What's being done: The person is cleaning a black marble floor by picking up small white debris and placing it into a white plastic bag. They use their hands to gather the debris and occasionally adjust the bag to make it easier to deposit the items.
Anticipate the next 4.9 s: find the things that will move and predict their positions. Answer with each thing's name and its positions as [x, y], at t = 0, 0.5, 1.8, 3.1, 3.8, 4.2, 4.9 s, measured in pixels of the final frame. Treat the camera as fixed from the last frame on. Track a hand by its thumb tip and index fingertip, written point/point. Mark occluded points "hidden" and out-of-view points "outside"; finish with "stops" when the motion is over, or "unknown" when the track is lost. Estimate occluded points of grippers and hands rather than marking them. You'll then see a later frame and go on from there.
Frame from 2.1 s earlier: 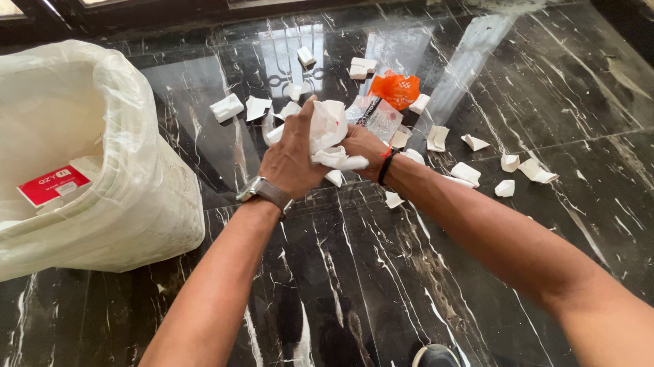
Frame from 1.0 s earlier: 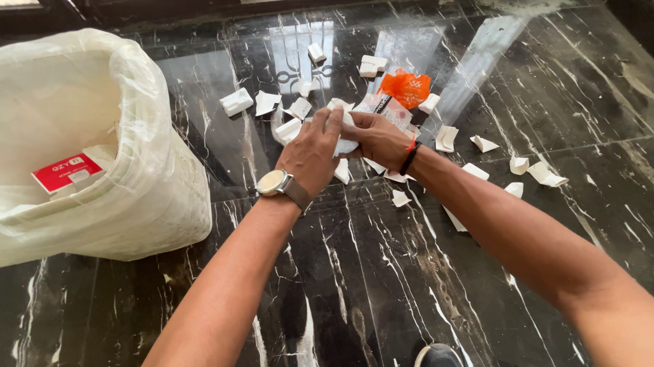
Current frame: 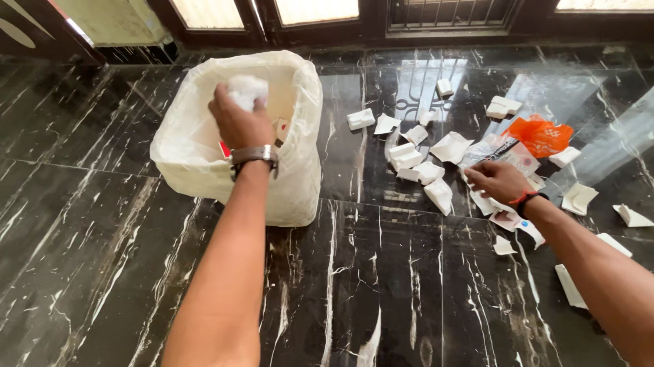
crumpled white plastic bag: [246, 92] [260, 144] stops
white printed wrapper: [519, 224] [519, 224] [566, 197] [445, 178] [454, 173] [450, 168] [251, 68]
left hand: [261, 101]/[225, 84] [357, 140]/[365, 109] [357, 199]/[350, 186] [435, 190]/[439, 171] [430, 184]/[437, 164] [426, 177]/[432, 158] [256, 87]/[230, 63]
right hand: [468, 173]/[469, 178] [498, 215]/[509, 210] [543, 216]/[565, 205] [444, 178]/[439, 166] [453, 176]/[450, 167] [466, 167]/[449, 162] [513, 204]/[516, 203]

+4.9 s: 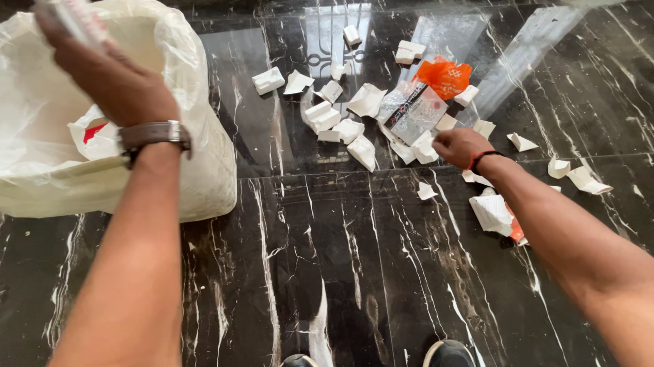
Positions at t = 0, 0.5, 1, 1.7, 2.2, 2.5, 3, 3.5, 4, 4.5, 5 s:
white printed wrapper: [77, 20] [126, 101] stops
small white paper scrap: [426, 191] [426, 191] [426, 191] [356, 174] [359, 147] [347, 126] [70, 50] hidden hidden hidden hidden
wide white paper piece: [490, 213] [490, 213] [490, 213] [490, 213] [490, 213] [490, 213] [490, 213] [490, 213] [487, 215] [366, 168] [373, 155]
left hand: [104, 49]/[42, 16] [214, 73]/[173, 26] [323, 180]/[324, 178] [351, 190]/[345, 159] [361, 159]/[349, 136] [349, 122]/[344, 115] [82, 54]/[49, 41] [293, 129]/[293, 128] [316, 178]/[309, 169] [363, 189]/[342, 146] [369, 159]/[347, 157]
right hand: [433, 146]/[436, 144] [436, 164]/[438, 160] [442, 205]/[439, 203] [361, 169]/[363, 173] [365, 148]/[360, 135] [368, 132]/[365, 125] [454, 167]/[457, 162] [471, 176]/[471, 166] [473, 214]/[478, 206] [369, 178]/[364, 170] [391, 126]/[374, 137]

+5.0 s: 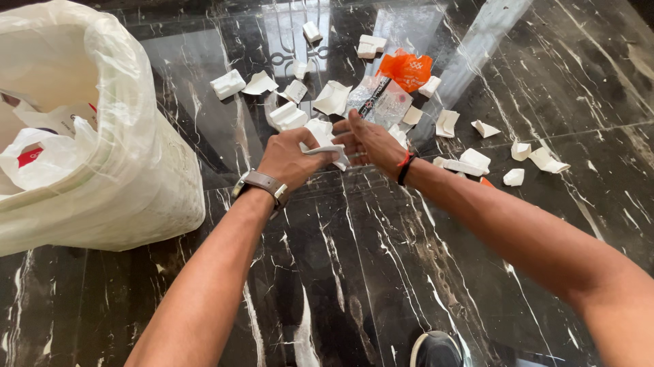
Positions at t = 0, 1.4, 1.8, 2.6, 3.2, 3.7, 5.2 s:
wide white paper piece: [327, 153] [13, 22] hidden hidden hidden hidden hidden
creased white paper scrap: [457, 205] [457, 205] [457, 205] [457, 205] [462, 219] [390, 157] [342, 155]
left hand: [335, 154]/[313, 155] [25, 16]/[38, 30] [67, 92]/outside [254, 172]/[240, 165] [268, 162]/[253, 156] [292, 170]/[287, 151] [335, 165]/[336, 122]
right hand: [354, 119]/[340, 131] [389, 131]/[392, 136] [380, 156]/[383, 151] [446, 170]/[448, 159] [450, 205]/[451, 201] [394, 150]/[399, 146] [342, 146]/[338, 128]

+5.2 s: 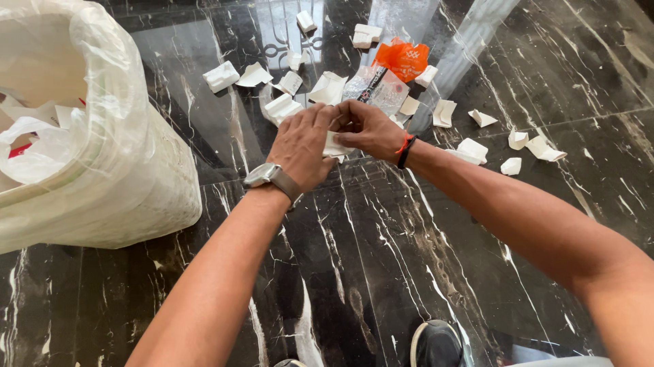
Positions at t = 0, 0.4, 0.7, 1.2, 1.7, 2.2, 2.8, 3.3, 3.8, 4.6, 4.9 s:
creased white paper scrap: [337, 144] [329, 115] [321, 93] [10, 29] hidden hidden hidden hidden hidden hidden hidden
flat orange wrapper: [481, 195] [481, 195] [481, 195] [481, 195] [481, 195] [490, 197] [462, 200] [354, 173] [315, 171] outside [8, 129]
left hand: [330, 156]/[330, 113] [326, 127]/[316, 113] [323, 107]/[315, 104] [28, 6]/outside [204, 81]/[176, 59] [282, 184]/[274, 171] [286, 185]/[276, 174] [315, 167]/[302, 148] [319, 161]/[316, 153] outside [18, 85]/outside
right hand: [337, 137]/[332, 120] [346, 100]/[336, 108] [336, 93]/[324, 99] [371, 84]/[365, 95] [445, 88]/[447, 90] [491, 195]/[475, 176] [467, 189]/[472, 178] [364, 160]/[377, 148] [330, 157]/[326, 139] [389, 132]/[392, 138] [400, 143]/[405, 142]

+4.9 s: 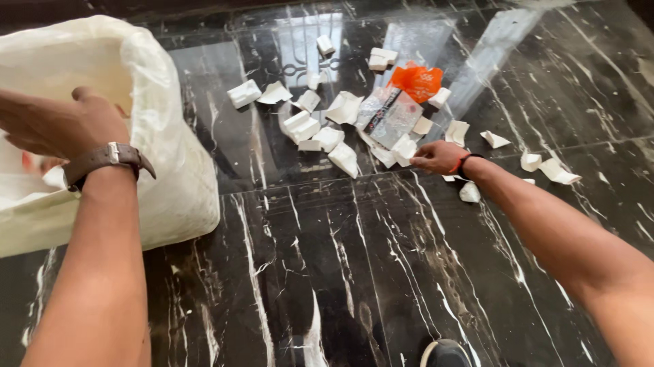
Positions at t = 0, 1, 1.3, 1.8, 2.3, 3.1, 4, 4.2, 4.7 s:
long white rectangular piece: [472, 176] [472, 176] [472, 176] [480, 173] [350, 161] outside hidden hidden hidden
left hand: [66, 101]/outside [286, 185]/[275, 175] [293, 190]/[283, 180] [295, 184]/[286, 175] [335, 175]/[311, 150] [208, 28]/outside [291, 188]/[286, 171] [290, 196]/[282, 182] [301, 201]/[292, 190]
right hand: [414, 162]/[419, 161] [487, 185]/[490, 177] [467, 191]/[470, 174] [462, 193]/[474, 169] [361, 152]/[357, 148] [406, 141]/[408, 147] [481, 147]/[487, 141] [521, 178]/[533, 168] [539, 226]/[540, 211]

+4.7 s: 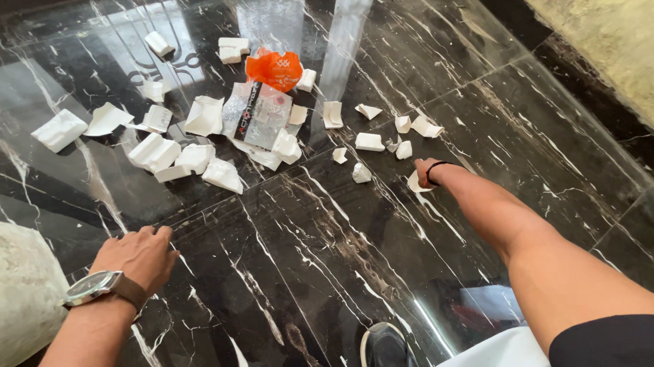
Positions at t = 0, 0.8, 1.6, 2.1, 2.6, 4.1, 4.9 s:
curved white paper piece: [417, 181] [378, 144] [190, 214] [156, 201] [188, 206] hidden hidden
small crumpled white wad: [361, 173] [361, 173] [361, 173] [361, 173] [361, 173] [361, 173] [336, 186]
left hand: [174, 256]/[158, 247] [184, 253]/[170, 242] [189, 220]/[186, 217] [175, 190]/[166, 176] [185, 197]/[195, 173] unknown
right hand: [423, 182]/[420, 168] [380, 151]/[391, 151] [217, 169]/[213, 188] [202, 205]/[206, 185] [214, 183]/[211, 181] [319, 136]/[325, 137] [342, 192]/[335, 177]

